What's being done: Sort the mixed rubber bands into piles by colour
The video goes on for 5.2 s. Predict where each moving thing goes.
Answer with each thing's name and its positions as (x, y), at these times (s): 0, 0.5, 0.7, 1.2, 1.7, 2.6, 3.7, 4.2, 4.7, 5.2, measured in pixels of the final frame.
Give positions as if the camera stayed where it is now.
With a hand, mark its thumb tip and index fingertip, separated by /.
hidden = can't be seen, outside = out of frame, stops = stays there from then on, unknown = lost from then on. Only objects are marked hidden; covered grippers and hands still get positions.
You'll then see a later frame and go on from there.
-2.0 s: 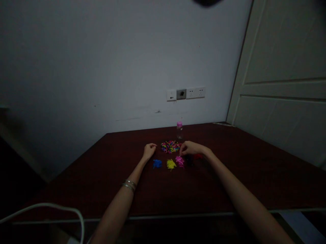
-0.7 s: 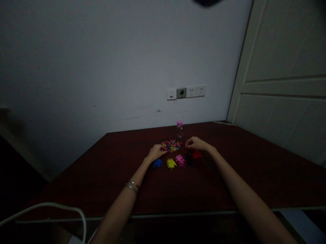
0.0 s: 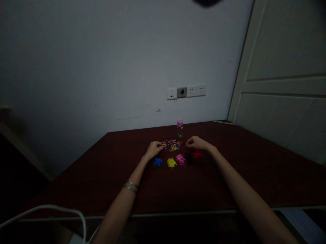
pink rubber band: (165, 146) (169, 143) (171, 144) (178, 145) (181, 155) hidden hidden hidden hidden hidden
black rubber band: hidden hidden hidden hidden hidden (162, 148) (177, 145) (181, 146) (189, 152) hidden
left hand: (164, 147)/(164, 147) (168, 143)/(168, 144) (169, 144)/(170, 145) (166, 143)/(166, 144) (162, 146)/(162, 147) (160, 150)/(161, 148) (174, 147)/(175, 148) (176, 148)/(176, 148) (165, 144)/(165, 145) (163, 144)/(163, 145)
right hand: (189, 147)/(187, 148) (176, 145)/(174, 143) (174, 145)/(173, 145) (179, 147)/(179, 148) (182, 156)/(182, 156) (186, 146)/(187, 148) (182, 148)/(179, 145) (184, 146)/(184, 147) (190, 151)/(190, 153) (190, 149)/(189, 150)

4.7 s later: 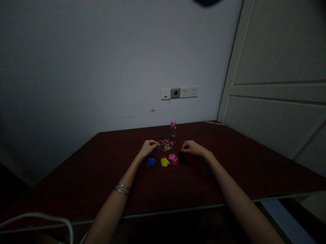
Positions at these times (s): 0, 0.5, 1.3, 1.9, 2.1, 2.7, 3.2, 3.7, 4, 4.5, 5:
blue rubber band: hidden hidden hidden (155, 148) (154, 146) (167, 147) (167, 147) (154, 158) (153, 161) hidden hidden
left hand: (158, 144)/(158, 145) (156, 144)/(156, 145) (153, 148)/(154, 148) (153, 148)/(154, 149) (153, 146)/(154, 147) (165, 146)/(166, 147) (163, 145)/(164, 145) (147, 144)/(150, 145) (147, 145)/(150, 146) (149, 146)/(150, 147) (156, 150)/(156, 149)
right hand: (183, 151)/(182, 152) (182, 148)/(182, 150) (184, 146)/(184, 147) (184, 146)/(184, 147) (184, 146)/(184, 147) (170, 150)/(170, 148) (170, 149)/(169, 149) (155, 160)/(155, 160) (154, 162)/(155, 161) (173, 147)/(173, 147) (188, 142)/(188, 144)

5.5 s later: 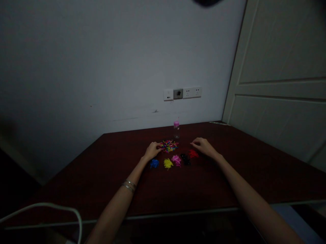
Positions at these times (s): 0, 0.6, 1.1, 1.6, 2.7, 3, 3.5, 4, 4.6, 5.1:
blue rubber band: hidden hidden (160, 147) (153, 156) hidden hidden hidden hidden hidden hidden
blue rubber band: hidden hidden hidden hidden hidden hidden hidden (177, 146) (178, 143) (177, 137)
left hand: (162, 149)/(162, 148) (162, 148)/(162, 149) (160, 146)/(160, 147) (152, 155)/(153, 156) (149, 147)/(149, 148) (149, 146)/(149, 148) (149, 146)/(150, 149) (149, 146)/(150, 149) (149, 146)/(150, 149) (159, 140)/(159, 142)
right hand: (192, 144)/(191, 145) (191, 145)/(191, 146) (191, 145)/(191, 146) (191, 146)/(190, 147) (190, 148)/(189, 148) (186, 147)/(184, 146) (180, 148)/(178, 147) (178, 147)/(178, 148) (181, 143)/(180, 144) (181, 138)/(180, 138)

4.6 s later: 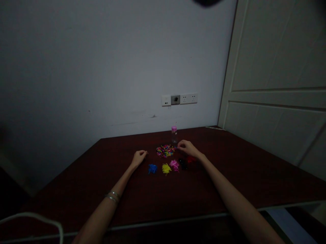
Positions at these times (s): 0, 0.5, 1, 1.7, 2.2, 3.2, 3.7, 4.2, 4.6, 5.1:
blue rubber band: (176, 148) (175, 142) (170, 149) (168, 152) (154, 162) hidden hidden hidden hidden hidden
pink rubber band: hidden hidden hidden hidden hidden hidden (167, 156) (176, 156) (176, 164) hidden
left hand: (147, 151)/(148, 155) (157, 145)/(157, 147) (169, 149)/(169, 149) (167, 151)/(167, 152) (153, 160)/(154, 162) (150, 153)/(150, 154) stops
right hand: (179, 148)/(178, 149) (178, 143)/(177, 143) (172, 151)/(172, 151) (171, 153)/(170, 154) (174, 151)/(172, 150) (168, 157)/(169, 157) (169, 157)/(169, 157) (178, 156)/(179, 158) (176, 164)/(177, 164) (180, 154)/(181, 155)

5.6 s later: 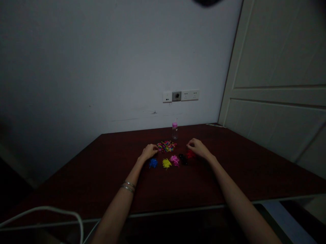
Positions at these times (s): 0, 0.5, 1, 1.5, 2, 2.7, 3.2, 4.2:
pink rubber band: hidden hidden (158, 147) (158, 146) (163, 145) (173, 149) (174, 151) (176, 156)
left hand: (158, 151)/(159, 149) (157, 150)/(158, 150) (156, 148)/(157, 148) (156, 145)/(157, 146) (162, 144)/(162, 146) (172, 149)/(173, 151) (173, 149)/(173, 151) (158, 142)/(159, 142)
right hand: (188, 145)/(188, 147) (188, 146)/(188, 148) (188, 146)/(187, 148) (188, 146)/(188, 148) (182, 146)/(181, 147) (176, 150)/(175, 151) (176, 152)/(176, 153) (177, 156)/(177, 155)

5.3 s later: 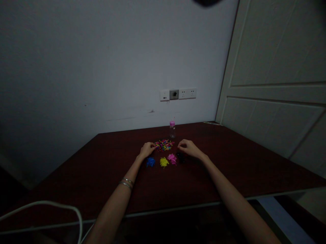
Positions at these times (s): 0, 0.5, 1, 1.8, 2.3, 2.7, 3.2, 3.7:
pink rubber band: (156, 147) (160, 145) (171, 150) (171, 152) (174, 156) (174, 156) hidden hidden
left hand: (156, 147)/(156, 147) (159, 145)/(159, 144) (169, 151)/(170, 151) (171, 153)/(172, 154) (162, 146)/(162, 147) (158, 145)/(158, 147) (155, 150)/(155, 149) (153, 147)/(154, 148)
right hand: (180, 147)/(178, 148) (178, 148)/(176, 148) (174, 150)/(173, 149) (173, 153)/(172, 153) (174, 158)/(174, 157) (175, 155)/(174, 155) (179, 147)/(178, 148) (179, 147)/(178, 148)

